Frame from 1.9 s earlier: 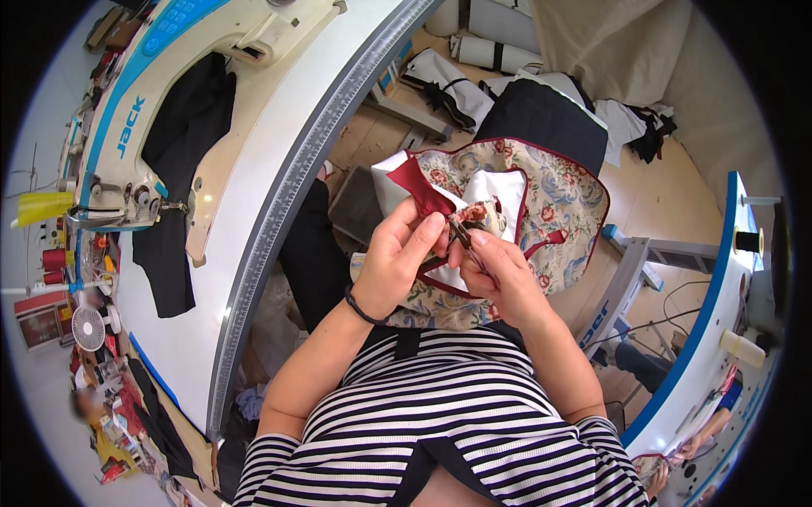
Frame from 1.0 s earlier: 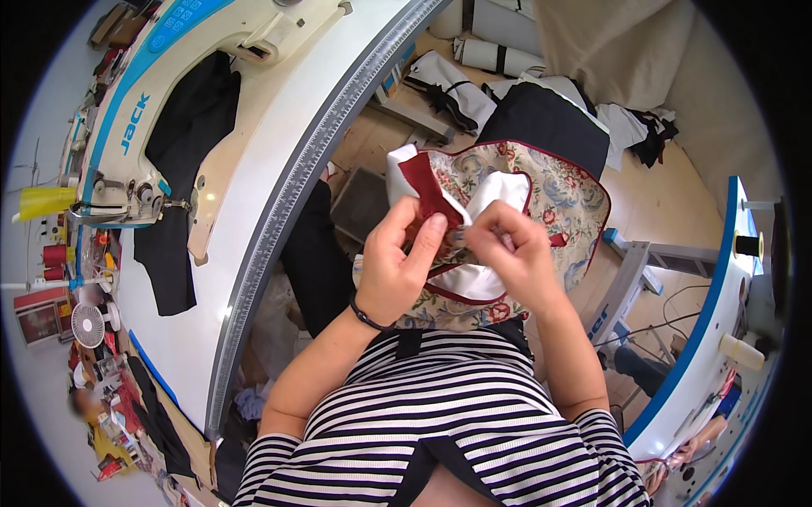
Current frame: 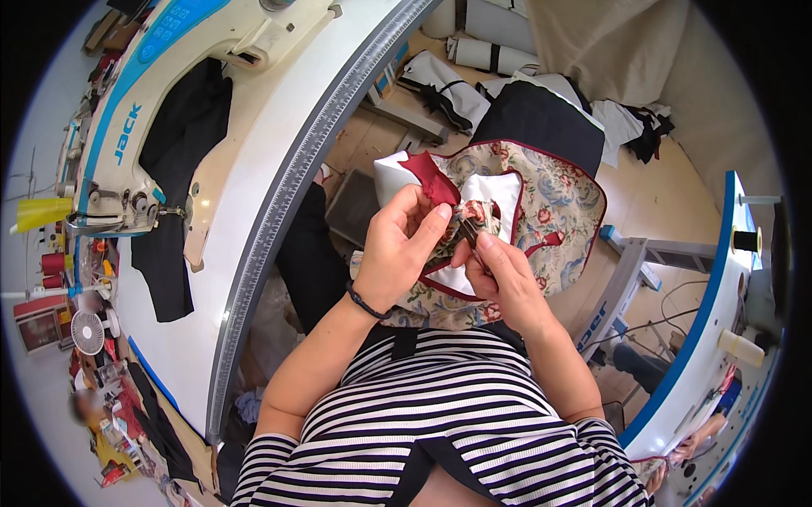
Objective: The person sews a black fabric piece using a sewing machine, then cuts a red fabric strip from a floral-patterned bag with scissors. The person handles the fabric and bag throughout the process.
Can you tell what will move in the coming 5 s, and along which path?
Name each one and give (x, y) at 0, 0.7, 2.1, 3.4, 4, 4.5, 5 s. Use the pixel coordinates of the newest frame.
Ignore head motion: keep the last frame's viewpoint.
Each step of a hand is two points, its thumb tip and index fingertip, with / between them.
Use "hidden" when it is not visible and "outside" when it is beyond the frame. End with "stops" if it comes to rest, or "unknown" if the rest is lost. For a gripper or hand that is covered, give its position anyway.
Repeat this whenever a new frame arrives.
floral fabric bag with red trim: (492, 222) (493, 223) (495, 222) (494, 228) (484, 234) (474, 238) (473, 234)
small thread scissors: (473, 240) (469, 235) (465, 233) (513, 205) (542, 214) (520, 240) (518, 240)
left hand: (446, 207)/(445, 213) (447, 213)/(445, 216) (442, 218)/(448, 206) (455, 226)/(464, 220) (380, 247)/(406, 242) (404, 244)/(414, 244) (403, 232)/(409, 245)
right hand: (484, 233)/(456, 265) (483, 231)/(454, 262) (476, 225)/(459, 263) (493, 210)/(488, 220) (524, 221)/(511, 222) (501, 247)/(491, 250) (498, 248)/(490, 251)

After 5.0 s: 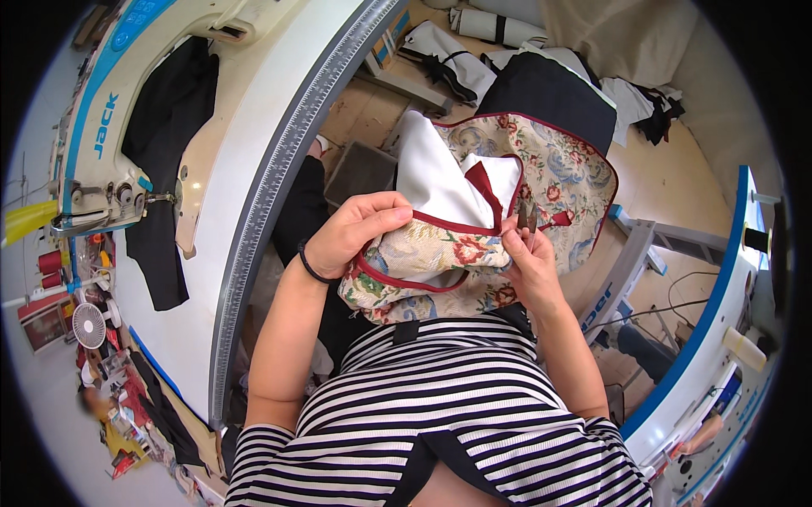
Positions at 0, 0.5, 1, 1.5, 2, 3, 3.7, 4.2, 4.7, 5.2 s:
floral fabric bag with red trim: (480, 213) (484, 212) (485, 207) (492, 207) stops
small thread scissors: (528, 221) (526, 222) (510, 240) (506, 245) (486, 256) (476, 251) (481, 222) (502, 204) (474, 248) (471, 247)
left hand: (404, 211)/(411, 225) (415, 213)/(410, 202) (474, 250)/(460, 249) (461, 250)/(480, 250) (446, 219)/(450, 242) (450, 230)/(453, 242) (446, 232)/(449, 244) (439, 217)/(445, 242) (442, 218)/(446, 235) (443, 225)/(449, 239)
right hand: (506, 229)/(497, 231) (503, 232)/(496, 234) (482, 253)/(477, 251) (485, 252)/(486, 261) (512, 247)/(477, 275) (492, 244)/(464, 273) (467, 249)/(480, 209) (491, 212)/(477, 219) (492, 243)/(459, 281) (489, 240)/(457, 279)

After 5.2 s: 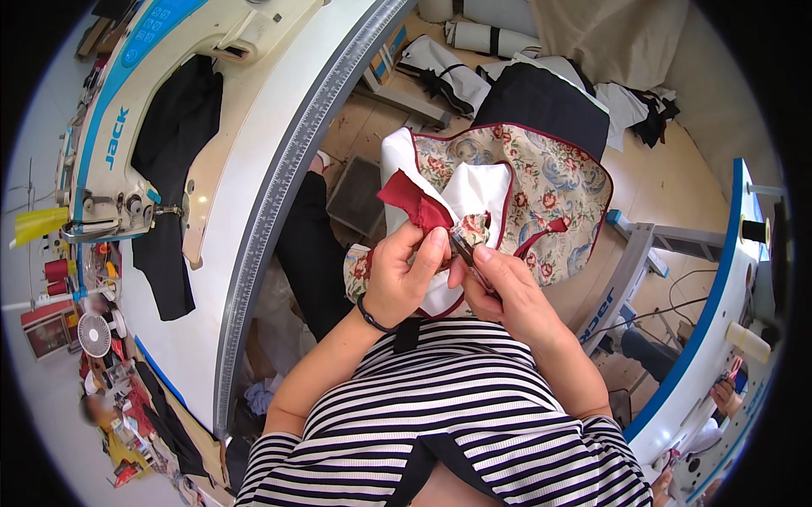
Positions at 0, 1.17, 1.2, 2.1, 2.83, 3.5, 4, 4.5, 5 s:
small thread scissors: (466, 253) (482, 233) (481, 231) (464, 249) (462, 250) (460, 250) (496, 221) (497, 227) (534, 211)
left hand: (438, 233)/(445, 246) (447, 231)/(445, 236) (447, 232)/(445, 235) (437, 223)/(444, 228) (435, 226)/(442, 229) (435, 227)/(442, 236) (432, 224)/(440, 234) (459, 232)/(449, 221) (445, 215)/(443, 221)
right hand: (482, 246)/(453, 285) (455, 242)/(463, 237) (456, 242)/(463, 238) (481, 244)/(447, 278) unknown

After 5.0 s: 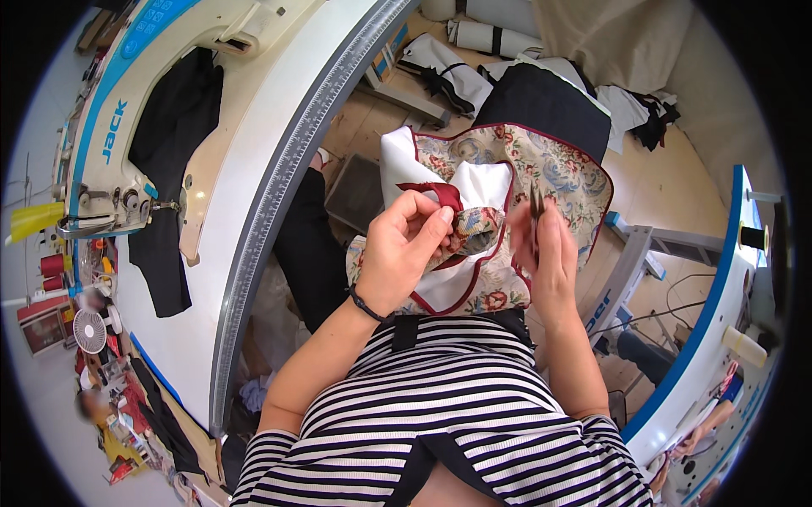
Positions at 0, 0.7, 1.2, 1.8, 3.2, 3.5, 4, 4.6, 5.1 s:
small thread scissors: (537, 213) (472, 239) (465, 235) (499, 219) (470, 235) stops
left hand: (447, 215)/(445, 221) (447, 222)/(442, 222) (448, 223)/(442, 226) (438, 213)/(428, 217) (447, 216)/(446, 219) stops
right hand: (527, 217)/(498, 227) (486, 230)/(458, 267) (476, 234)/(461, 268) (469, 233)/(471, 228) (485, 228)/(458, 263) (480, 227)/(456, 259) stops

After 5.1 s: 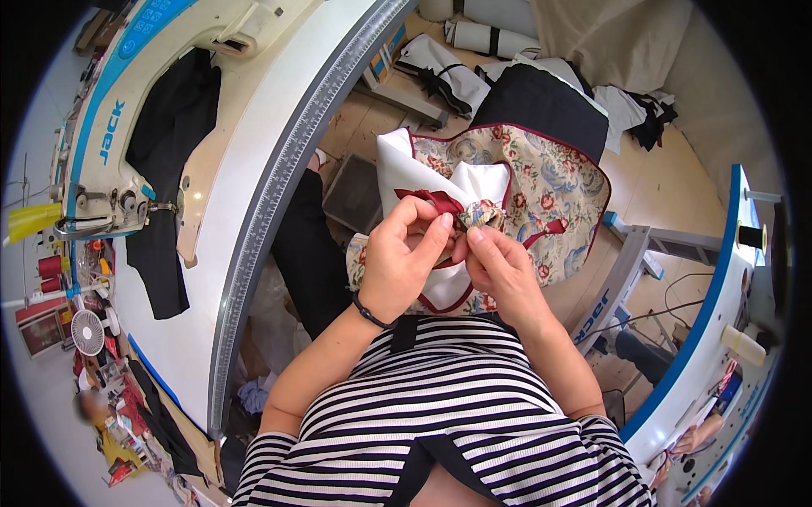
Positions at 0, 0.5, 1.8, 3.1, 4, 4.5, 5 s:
small thread scissors: (463, 232) (474, 220) (502, 221) (492, 228) (524, 198) (474, 239) (472, 238)
right hand: (476, 228)/(457, 258) (464, 229)/(483, 212) (515, 221)/(483, 244) (470, 236)/(478, 213) (515, 206)/(501, 202) (491, 232)/(454, 261) (485, 232)/(453, 262)

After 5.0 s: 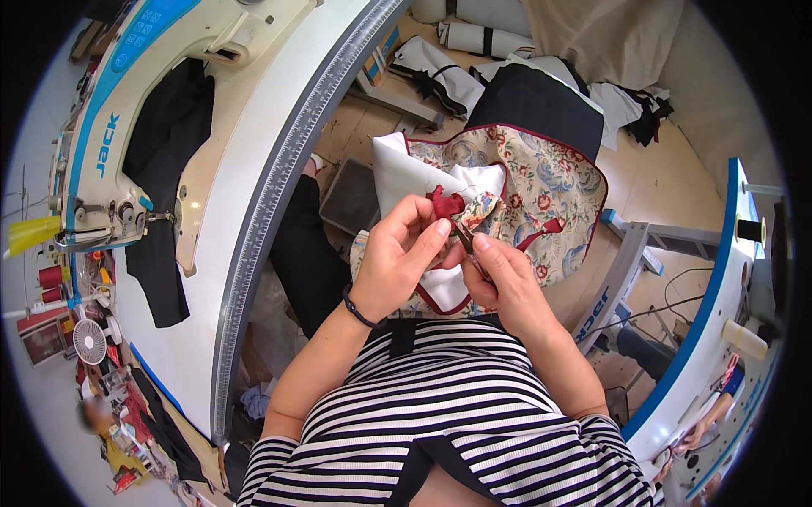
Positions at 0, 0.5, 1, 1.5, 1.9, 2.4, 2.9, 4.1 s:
small thread scissors: (467, 242) (500, 234) (500, 209) (522, 196) (474, 241) (470, 239) (485, 235) (469, 243)
right hand: (480, 236)/(449, 266) (472, 241)/(480, 218) (475, 223)/(468, 219) (504, 211)/(489, 211) (488, 237)/(459, 258) (484, 234)/(455, 248) (485, 235)/(470, 237) (485, 237)/(449, 247)

